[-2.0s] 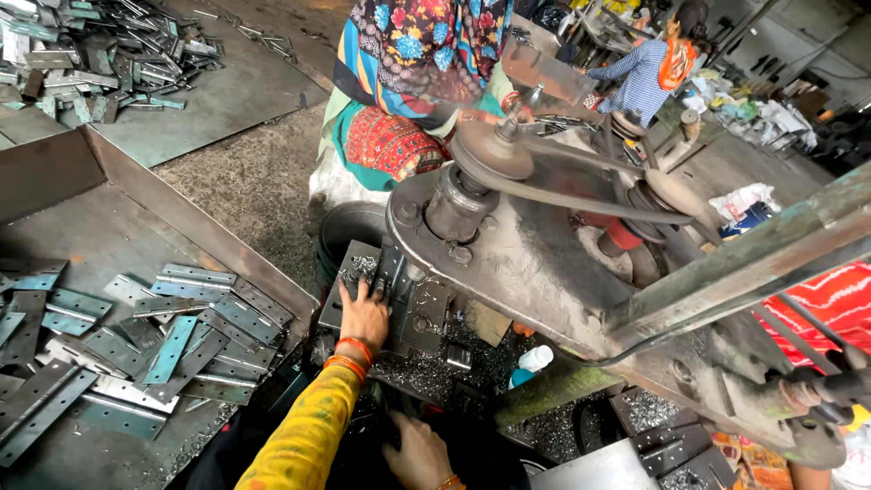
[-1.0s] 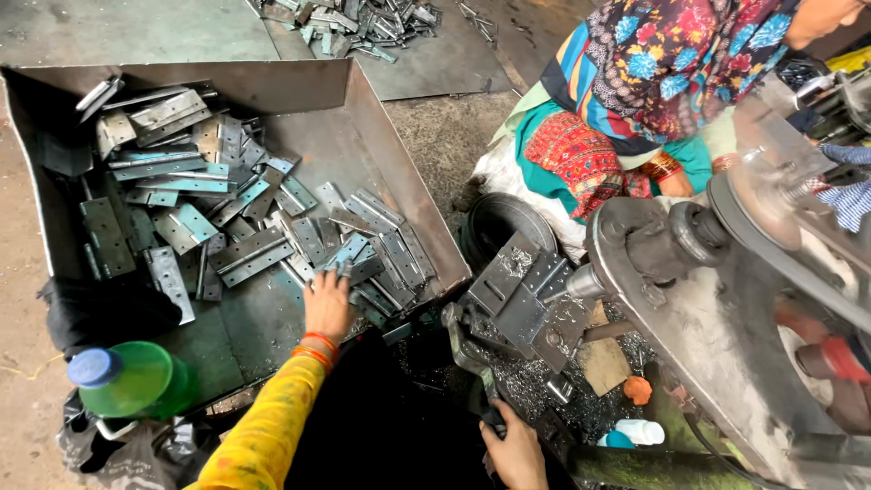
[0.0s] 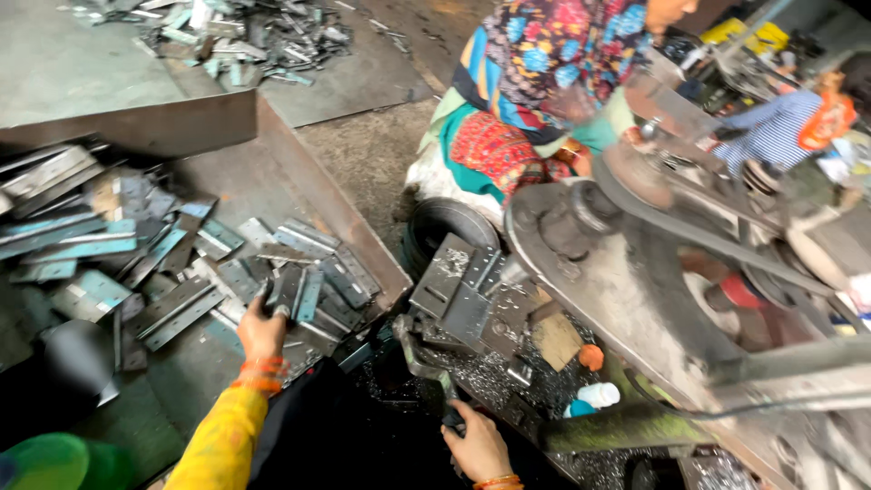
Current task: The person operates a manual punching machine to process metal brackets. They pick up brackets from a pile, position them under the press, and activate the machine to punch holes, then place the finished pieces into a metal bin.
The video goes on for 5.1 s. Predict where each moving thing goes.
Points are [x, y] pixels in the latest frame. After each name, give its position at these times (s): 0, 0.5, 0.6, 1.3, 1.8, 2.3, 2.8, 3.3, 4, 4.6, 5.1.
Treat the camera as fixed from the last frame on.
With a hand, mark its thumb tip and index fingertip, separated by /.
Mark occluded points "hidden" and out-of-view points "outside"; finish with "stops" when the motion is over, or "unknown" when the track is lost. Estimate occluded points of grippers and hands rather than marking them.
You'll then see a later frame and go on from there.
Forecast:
blue-grey steel hinge: [295, 293] [466, 315] [470, 307] [483, 281] [487, 277] [487, 276] [483, 273] [487, 268] [483, 271] [481, 297] [495, 328]
machine lever with black grip: [444, 385] [448, 386] [451, 382] [441, 393] [453, 382] [444, 395] [436, 403] [449, 387] [451, 383] stops
left hand: [282, 312]/[267, 290] [441, 332]/[437, 310] [447, 341]/[444, 321] [455, 333]/[455, 318] [453, 322]/[453, 312] [457, 315]/[455, 307] [465, 308]/[462, 300] [469, 301]/[463, 293] [463, 312]/[458, 305] [447, 347]/[454, 335] [463, 315]/[468, 302]
right hand: [443, 429]/[453, 402] [441, 427]/[452, 398] [444, 424]/[453, 395] [430, 450]/[438, 413] [447, 423]/[458, 393] [430, 457]/[441, 414] [424, 458]/[433, 424] [447, 431]/[459, 399] [447, 428]/[457, 397] [448, 404]/[465, 381] [511, 355]/[517, 349]

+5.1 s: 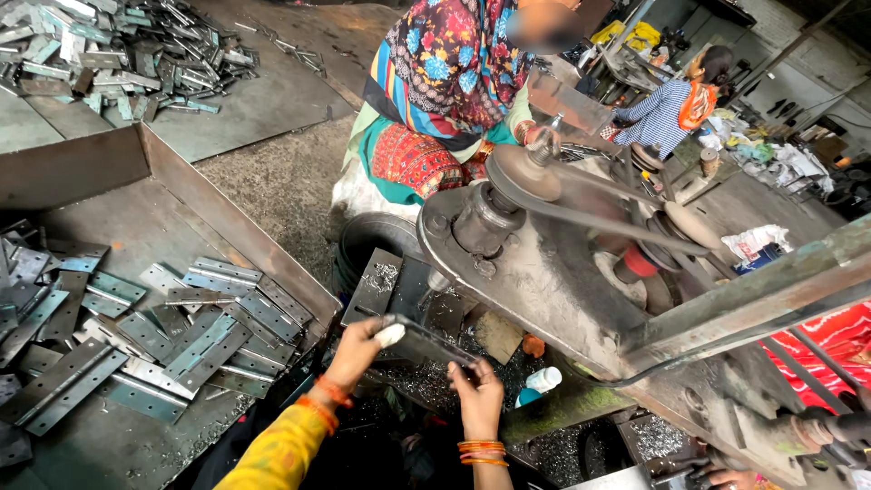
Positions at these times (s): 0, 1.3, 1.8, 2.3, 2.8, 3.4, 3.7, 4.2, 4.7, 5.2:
blue-grey steel hinge: [429, 343] [412, 299] [415, 291] [411, 286] [421, 286] [415, 280] [415, 280] [415, 280] [415, 280] hidden
blue-grey steel hinge: [207, 353] [207, 353] [207, 353] [207, 353] [207, 353] [212, 342] [213, 341] [350, 333] [402, 336] [411, 306]
machine lever with black grip: [395, 403] [392, 407] [395, 404] [389, 422] [389, 430] [396, 401] [389, 402] [388, 405] [395, 412] [390, 428]
left hand: [395, 335]/[400, 321] [391, 339]/[392, 328] [397, 328]/[397, 322] [405, 330]/[400, 316] [410, 323]/[408, 315] [252, 363]/[248, 344] [229, 364]/[231, 347] [338, 345]/[330, 317] [395, 387]/[385, 363] [388, 356]/[392, 331]
right hand: [451, 367]/[458, 358] [395, 461]/[408, 416] [395, 451]/[406, 410] [384, 485]/[391, 440] [383, 485]/[389, 449] [406, 449]/[412, 418] [399, 452]/[406, 422] [388, 455]/[396, 421] [389, 459]/[399, 421] outside/[389, 443]

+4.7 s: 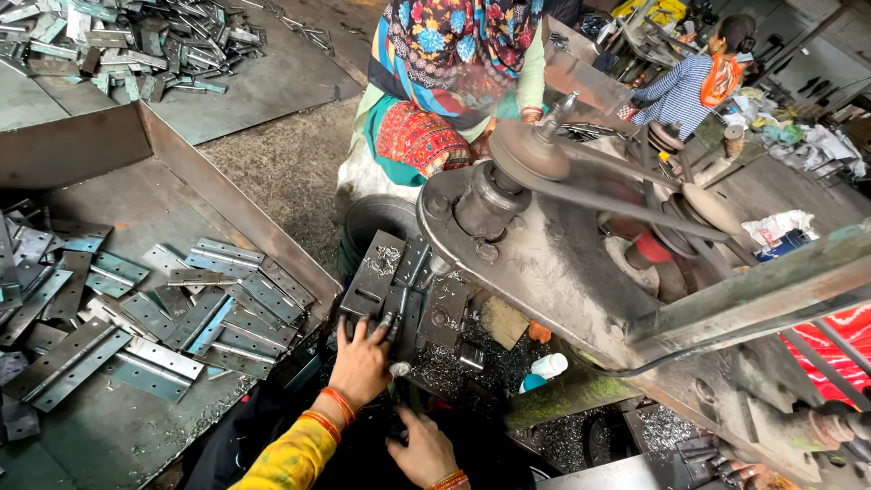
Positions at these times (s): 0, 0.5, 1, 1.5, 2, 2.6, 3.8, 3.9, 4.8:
blue-grey steel hinge: [400, 321] [409, 291] [412, 281] [415, 275] [413, 276] [418, 267] [396, 331] [408, 344] [408, 306]
machine lever with black grip: [393, 396] [388, 411] [395, 390] [395, 397] [385, 416] [390, 414] [395, 386] stops
left hand: [394, 371]/[384, 347] [387, 341]/[391, 316] [393, 324]/[389, 317] [397, 321]/[394, 313] [400, 318]/[396, 314] [408, 300]/[403, 296] [388, 344]/[387, 328] [378, 337]/[373, 322] [394, 348]/[389, 333]
right hand: [387, 442]/[397, 405] [380, 474]/[387, 426] [395, 439]/[404, 405] [393, 448]/[400, 408] [370, 476]/[376, 442] [381, 470]/[381, 436] [399, 403]/[416, 379] [424, 380]/[439, 359] [401, 405]/[420, 370]

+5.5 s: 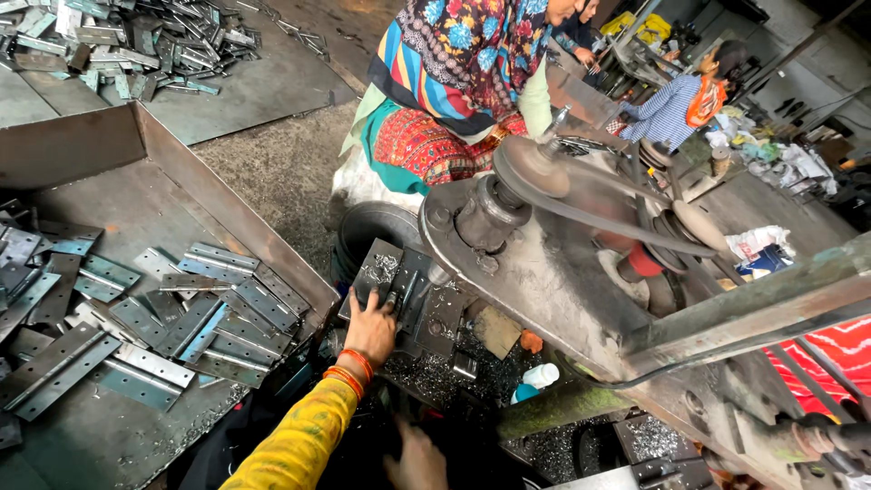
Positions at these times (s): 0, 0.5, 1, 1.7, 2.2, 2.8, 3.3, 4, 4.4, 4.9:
blue-grey steel hinge: [411, 286] [410, 275] [415, 274] [420, 266] [420, 266] [420, 266] [420, 266] [420, 266] hidden hidden
grey steel hinge: [144, 377] [144, 377] [144, 377] [144, 377] [147, 356] [128, 421] [182, 389] [416, 308] [419, 295] [416, 287]
machine lever with black grip: [388, 403] [393, 391] [394, 401] [397, 398] [393, 386] [393, 380] [392, 386] [395, 390] [398, 388] [391, 409]
left hand: [389, 325]/[385, 319] [396, 313]/[393, 307] [400, 320]/[398, 306] [392, 314]/[390, 299] [200, 366]/[175, 338] [133, 433]/[111, 413] [167, 395]/[138, 374] [395, 308]/[391, 283] [398, 355]/[395, 321] [391, 342]/[389, 326]
right hand: [384, 460]/[397, 412] [394, 442]/[404, 407] [391, 452]/[402, 412] [398, 441]/[406, 405] [401, 425]/[408, 401] [402, 421]/[407, 397] [399, 427]/[405, 404] [395, 436]/[405, 402] [396, 436]/[404, 404] [384, 468]/[392, 424]

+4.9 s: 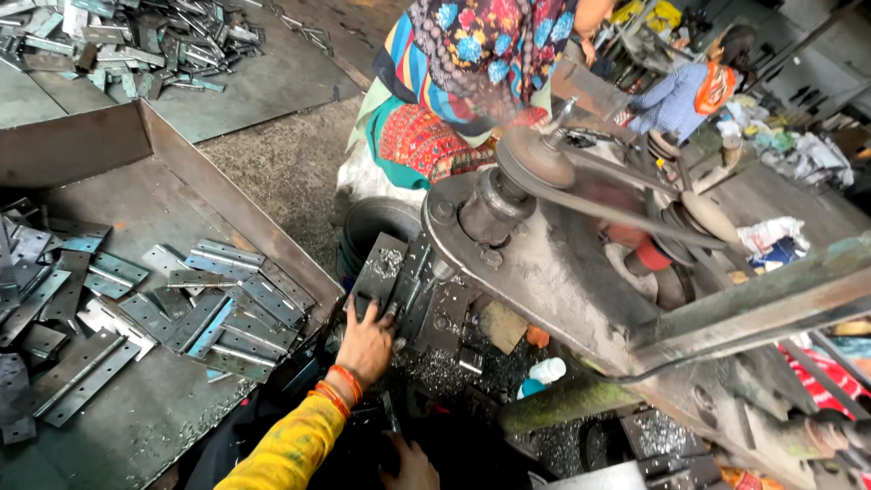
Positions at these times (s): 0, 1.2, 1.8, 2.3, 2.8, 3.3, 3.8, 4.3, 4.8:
grey steel hinge: [411, 289] [412, 272] [414, 276] [411, 286] [407, 311] [430, 337] [410, 313] [409, 299] [411, 300]
machine lever with black grip: [388, 411] [385, 410] [379, 425] [390, 394] [389, 389] [398, 392] [398, 392] [390, 401] [384, 412]
left hand: [387, 343]/[386, 328] [397, 318]/[396, 310] [403, 304]/[398, 299] [395, 331]/[392, 322] [379, 355]/[382, 344] [394, 328]/[402, 310] [390, 365]/[386, 343] [383, 344]/[386, 328] [385, 341]/[387, 327]
right hand: [381, 470]/[390, 426] [374, 473]/[379, 436] [372, 479]/[374, 446] [392, 437]/[399, 407] [391, 434]/[399, 406] [447, 360]/[454, 348] [410, 370]/[411, 341] [383, 462]/[405, 408] [376, 469]/[400, 413]

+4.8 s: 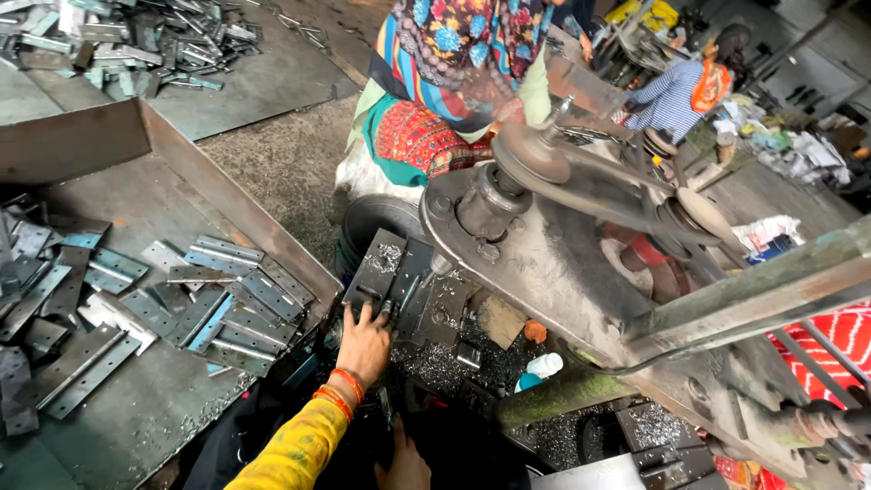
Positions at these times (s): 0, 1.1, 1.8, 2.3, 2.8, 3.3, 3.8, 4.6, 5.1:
grey steel hinge: [410, 293] [408, 269] [411, 265] [414, 263] [415, 260] [415, 260] [415, 260] [415, 260] hidden
steel hinge with blue stripe: [201, 321] [201, 321] [201, 321] [201, 321] [208, 309] [198, 341] [190, 373] [408, 310] [412, 280]
machine lever with black grip: [385, 404] [390, 388] [393, 394] [392, 404] [383, 378] [383, 379] [386, 379] [394, 384] [396, 378]
left hand: [385, 334]/[386, 320] [396, 309]/[392, 303] [400, 301]/[397, 295] [397, 304]/[395, 295] [224, 339]/[216, 320] [205, 387]/[202, 375] [177, 390]/[148, 363] [392, 332]/[382, 318] [392, 332]/[391, 318]
right hand: [378, 461]/[402, 405] [391, 431]/[402, 389] [392, 444]/[404, 403] [388, 450]/[398, 412] [396, 422]/[407, 394] stops

